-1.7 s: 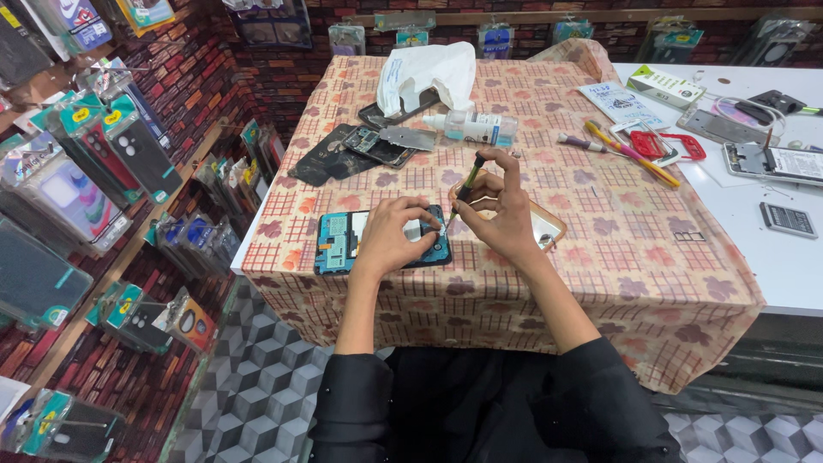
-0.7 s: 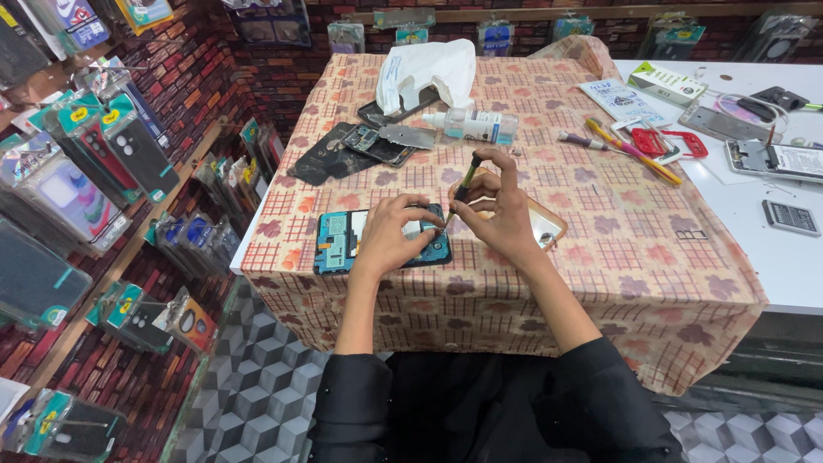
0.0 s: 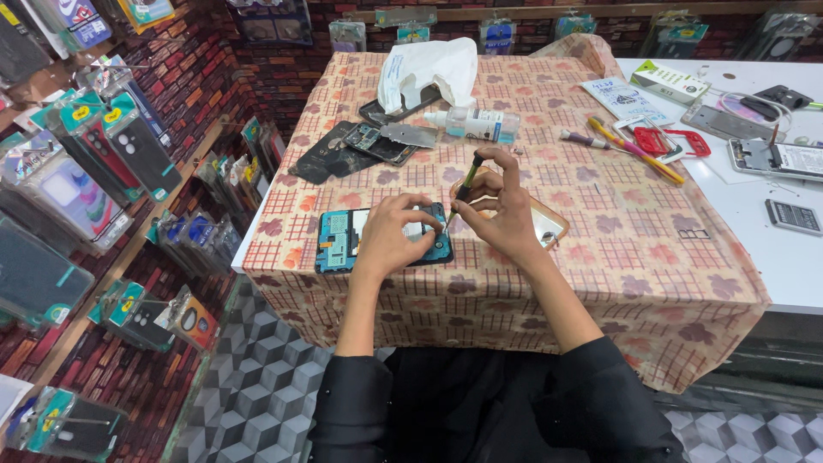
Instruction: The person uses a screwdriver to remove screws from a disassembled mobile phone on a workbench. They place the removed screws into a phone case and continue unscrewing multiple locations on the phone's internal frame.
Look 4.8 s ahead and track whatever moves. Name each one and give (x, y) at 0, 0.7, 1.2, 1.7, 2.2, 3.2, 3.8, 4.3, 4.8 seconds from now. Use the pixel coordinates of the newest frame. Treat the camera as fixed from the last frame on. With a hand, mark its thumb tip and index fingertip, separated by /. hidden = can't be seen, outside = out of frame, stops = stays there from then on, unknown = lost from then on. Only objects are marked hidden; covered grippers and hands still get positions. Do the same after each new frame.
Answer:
green and black precision screwdriver: (467, 184) (470, 183) (470, 183) (471, 182) (470, 184) (464, 187) (456, 188) (454, 188) (545, 174)
left hand: (431, 234)/(437, 231) (430, 236)/(437, 236) (428, 235)/(434, 232) (429, 236)/(435, 232) (429, 236)/(436, 232) (429, 235)/(436, 230) (431, 235)/(436, 229) (432, 235)/(433, 227) (393, 267)/(392, 258)
right hand: (457, 204)/(482, 153) (458, 199)/(486, 150) (459, 201)/(486, 151) (458, 197)/(489, 149) (458, 198)/(488, 150) (456, 207)/(477, 155) (441, 204)/(461, 160) (437, 206)/(462, 158) (527, 184)/(582, 150)

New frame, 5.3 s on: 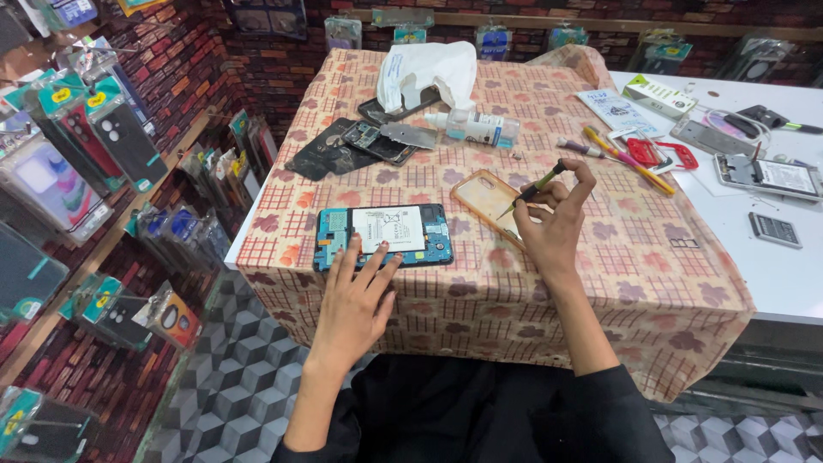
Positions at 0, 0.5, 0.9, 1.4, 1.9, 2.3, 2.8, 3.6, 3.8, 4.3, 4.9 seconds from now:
green and black precision screwdriver: (534, 189) (536, 190) (536, 187) (451, 197) (402, 222) (398, 225) (398, 225) (528, 173) (522, 176) (521, 177) (512, 178)
opened phone with teal frame and white battery: (383, 237) (384, 238) (420, 239) stops
left hand: (393, 294)/(397, 256) (367, 294)/(350, 244) (381, 304)/(372, 257) (373, 302)/(373, 275) (361, 303)/(352, 270) (355, 303)/(357, 270) (352, 301)/(356, 271) (354, 299)/(360, 265) stops
right hand: (520, 200)/(563, 164) (522, 200)/(568, 165) (522, 197)/(575, 163) (441, 212)/(488, 165) (394, 241)/(427, 183) (390, 246)/(418, 188) (392, 247)/(416, 190) (516, 183)/(560, 141) (510, 189)/(546, 147) (510, 188)/(545, 145) (500, 191)/(549, 146)

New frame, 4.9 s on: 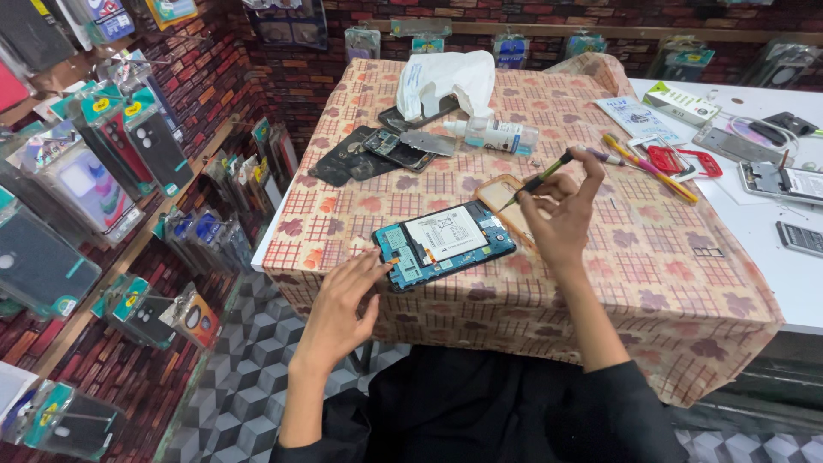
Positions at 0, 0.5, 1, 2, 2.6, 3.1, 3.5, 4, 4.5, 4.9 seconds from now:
green and black precision screwdriver: (535, 183) (424, 223) (414, 225) stops
right hand: (522, 196)/(573, 152) (419, 242)/(447, 185) (409, 248)/(431, 188) (408, 249)/(431, 189) (409, 248)/(431, 189) (410, 248)/(433, 190) (410, 249)/(432, 191) (410, 249)/(434, 191) (404, 255)/(420, 198) (409, 249)/(432, 193)

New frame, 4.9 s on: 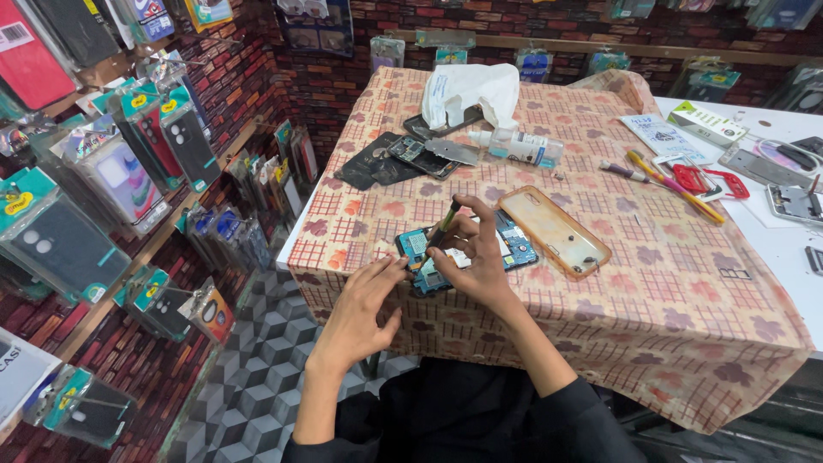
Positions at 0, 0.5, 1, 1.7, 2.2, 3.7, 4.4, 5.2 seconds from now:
green and black precision screwdriver: (437, 234) (432, 238) (409, 242) (415, 235) (408, 244) (554, 198) (527, 209) (522, 208)
opened phone with teal frame and white battery: (465, 252) (467, 252) (464, 252) (468, 251) (469, 252) (446, 250) stops
left hand: (398, 312)/(402, 275) (398, 312)/(405, 273) (399, 312)/(403, 272) (399, 314)/(401, 264) (401, 312)/(403, 274) (375, 291)/(392, 265) (400, 300)/(388, 260) (404, 298)/(392, 260)
right hand: (432, 253)/(458, 198) (427, 260)/(444, 206) (406, 255)/(413, 211) (413, 253)/(421, 202) (405, 262)/(406, 212) (535, 209)/(577, 169) (509, 219)/(547, 178) (505, 224)/(533, 178)

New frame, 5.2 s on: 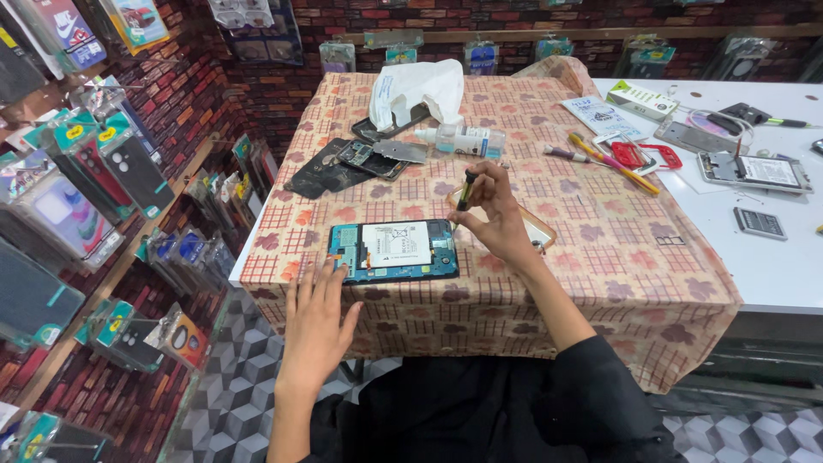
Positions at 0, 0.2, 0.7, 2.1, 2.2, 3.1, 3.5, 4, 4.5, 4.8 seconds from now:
green and black precision screwdriver: (463, 201) (459, 202) (462, 202) (486, 192) (491, 191) (462, 203) stops
yellowed clear phone case: (502, 216) (502, 216) (502, 216) (482, 225) (482, 227) (490, 224) stops
left hand: (358, 302)/(343, 266) (392, 269)/(396, 251) (439, 233)/(444, 226) (446, 222)/(441, 221) (448, 219)/(442, 217) (442, 238)/(446, 224) (439, 238)/(446, 224) (443, 246)/(449, 238) stops
right hand: (450, 219)/(469, 171) (455, 219)/(467, 173) (461, 206)/(479, 166) (470, 201)/(509, 154) (473, 200)/(514, 155) (454, 226)/(467, 171) stops

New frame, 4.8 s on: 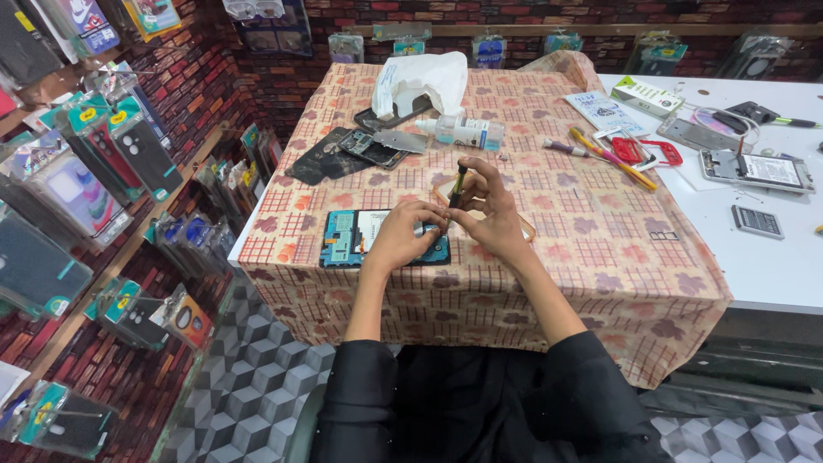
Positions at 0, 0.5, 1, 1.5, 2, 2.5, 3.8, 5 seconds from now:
green and black precision screwdriver: (457, 194) (456, 194) (463, 199) (458, 197) (459, 190) (456, 189) (524, 164) (506, 169)
left hand: (439, 234)/(444, 228) (438, 235)/(444, 229) (437, 236)/(442, 231) (445, 236)/(438, 231) (446, 234)/(438, 228) (443, 236)/(438, 228) (442, 215)/(432, 201) (429, 239)/(394, 199)
right hand: (446, 216)/(463, 160) (447, 214)/(463, 161) (456, 206)/(468, 165) (458, 208)/(470, 164) (454, 209)/(469, 157) (450, 210)/(466, 151) (511, 175)/(565, 138) (495, 181)/(535, 138)

